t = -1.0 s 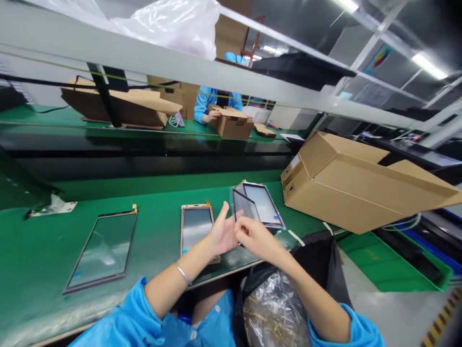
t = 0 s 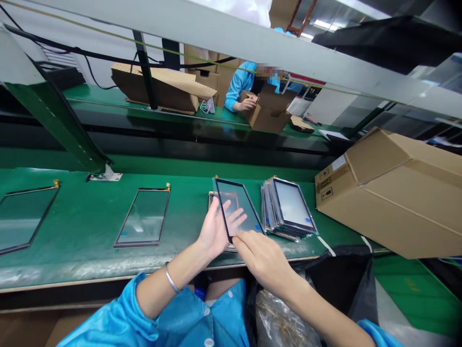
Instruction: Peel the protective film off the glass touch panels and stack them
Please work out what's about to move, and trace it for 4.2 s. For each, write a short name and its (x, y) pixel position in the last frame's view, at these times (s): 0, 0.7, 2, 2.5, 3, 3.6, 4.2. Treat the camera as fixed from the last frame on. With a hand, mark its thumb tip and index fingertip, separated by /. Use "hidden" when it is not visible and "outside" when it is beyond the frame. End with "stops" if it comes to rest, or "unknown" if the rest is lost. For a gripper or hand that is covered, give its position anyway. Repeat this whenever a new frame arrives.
black-framed glass touch panel: (239, 210) (253, 212) (240, 245) (204, 226) (219, 262) (213, 277) (198, 284)
clear protective film: hidden (257, 203) (248, 221) (398, 306) (312, 289) hidden hidden
left hand: (215, 197)/(231, 200) (246, 226)/(244, 214) (220, 254)/(236, 236) (199, 214)/(205, 209) (218, 248)/(214, 231) (215, 266)/(219, 260) (203, 281)/(213, 277)
right hand: (239, 246)/(235, 246) (276, 199)/(276, 206) (258, 224)/(256, 233) outside/(409, 317) (313, 266)/(315, 265) (254, 244)/(252, 262) (236, 245)/(235, 252)

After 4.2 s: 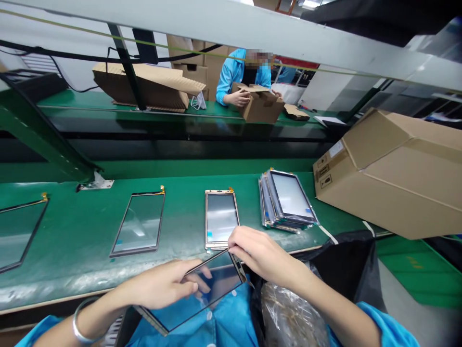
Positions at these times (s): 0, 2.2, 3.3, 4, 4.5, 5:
black-framed glass touch panel: (195, 291) (200, 224) (209, 231) (202, 227) (204, 218) (112, 234)
thin tan adhesive backing strip: hidden hidden (206, 274) (214, 270) (230, 291) hidden
left hand: (200, 286)/(211, 281) (192, 220)/(194, 206) (198, 235)/(204, 216) (195, 234)/(194, 211) (202, 228)/(193, 206) (103, 238)/(99, 225)
right hand: (232, 247)/(231, 254) (300, 287)/(299, 294) (221, 259)/(221, 268) (242, 264)/(239, 264) (264, 307)/(264, 318) unknown

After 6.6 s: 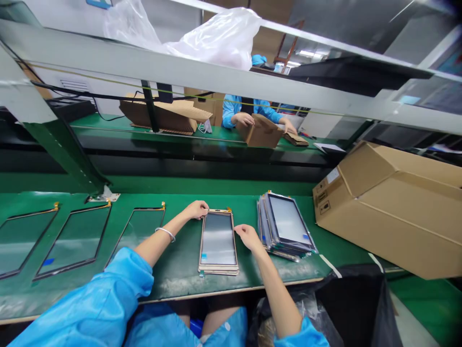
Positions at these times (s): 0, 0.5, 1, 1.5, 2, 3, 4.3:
tan-edged glass touch panel: (219, 239) (219, 245) (202, 289) (190, 301) (184, 315) (178, 304) (190, 237)
left hand: (212, 208)/(211, 207) (215, 230)/(216, 223) (202, 267)/(205, 262) (198, 283)/(207, 276) (196, 298)/(205, 297) (190, 281)/(195, 283) (182, 237)/(187, 222)
right hand: (233, 223)/(234, 229) (236, 228)/(234, 235) (238, 241)/(237, 260) (233, 246)/(231, 254) (222, 257)/(224, 265) (253, 263)/(250, 261) unknown

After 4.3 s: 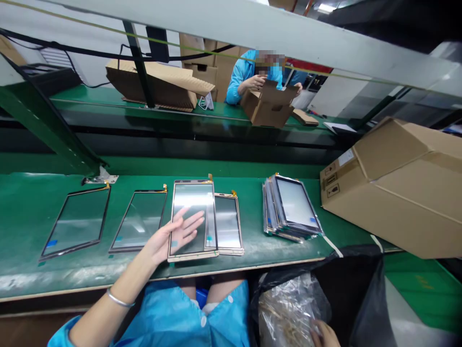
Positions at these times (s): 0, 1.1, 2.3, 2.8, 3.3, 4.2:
tan-edged glass touch panel: (193, 220) (212, 253) (185, 215) outside hidden hidden
left hand: (186, 220)/(190, 205) (191, 237)/(211, 230) (182, 221)/(178, 204) outside unknown

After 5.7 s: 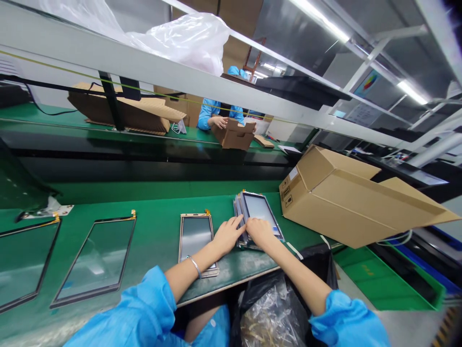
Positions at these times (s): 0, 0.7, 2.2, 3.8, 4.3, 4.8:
black-framed glass touch panel: (261, 215) (228, 224) (194, 276) (207, 274) (164, 267) (200, 287)
clear protective film: hidden hidden hidden (209, 267) (352, 298) hidden
left hand: (238, 232)/(248, 227) (205, 212)/(230, 218) (176, 293)/(185, 274) (177, 275)/(204, 257) (153, 254)/(162, 234) (192, 277)/(190, 260)
right hand: (247, 224)/(250, 225) (221, 260)/(217, 253) unknown

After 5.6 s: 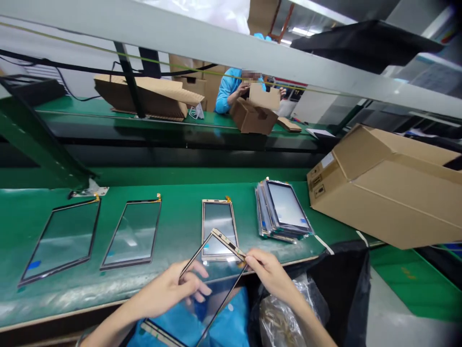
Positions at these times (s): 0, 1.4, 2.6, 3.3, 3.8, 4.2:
black-framed glass touch panel: (196, 292) (193, 308) (196, 295) (198, 277) (193, 226) (205, 237)
left hand: (206, 280)/(206, 280) (197, 298)/(207, 296) (200, 287)/(205, 285) (203, 261)/(205, 257) (184, 227)/(188, 213) (192, 239)/(197, 222)
right hand: (245, 253)/(244, 267) (234, 253)/(232, 262) (238, 252)/(234, 252) (249, 292)/(246, 299) (298, 296)/(295, 301) (241, 269)/(240, 273)

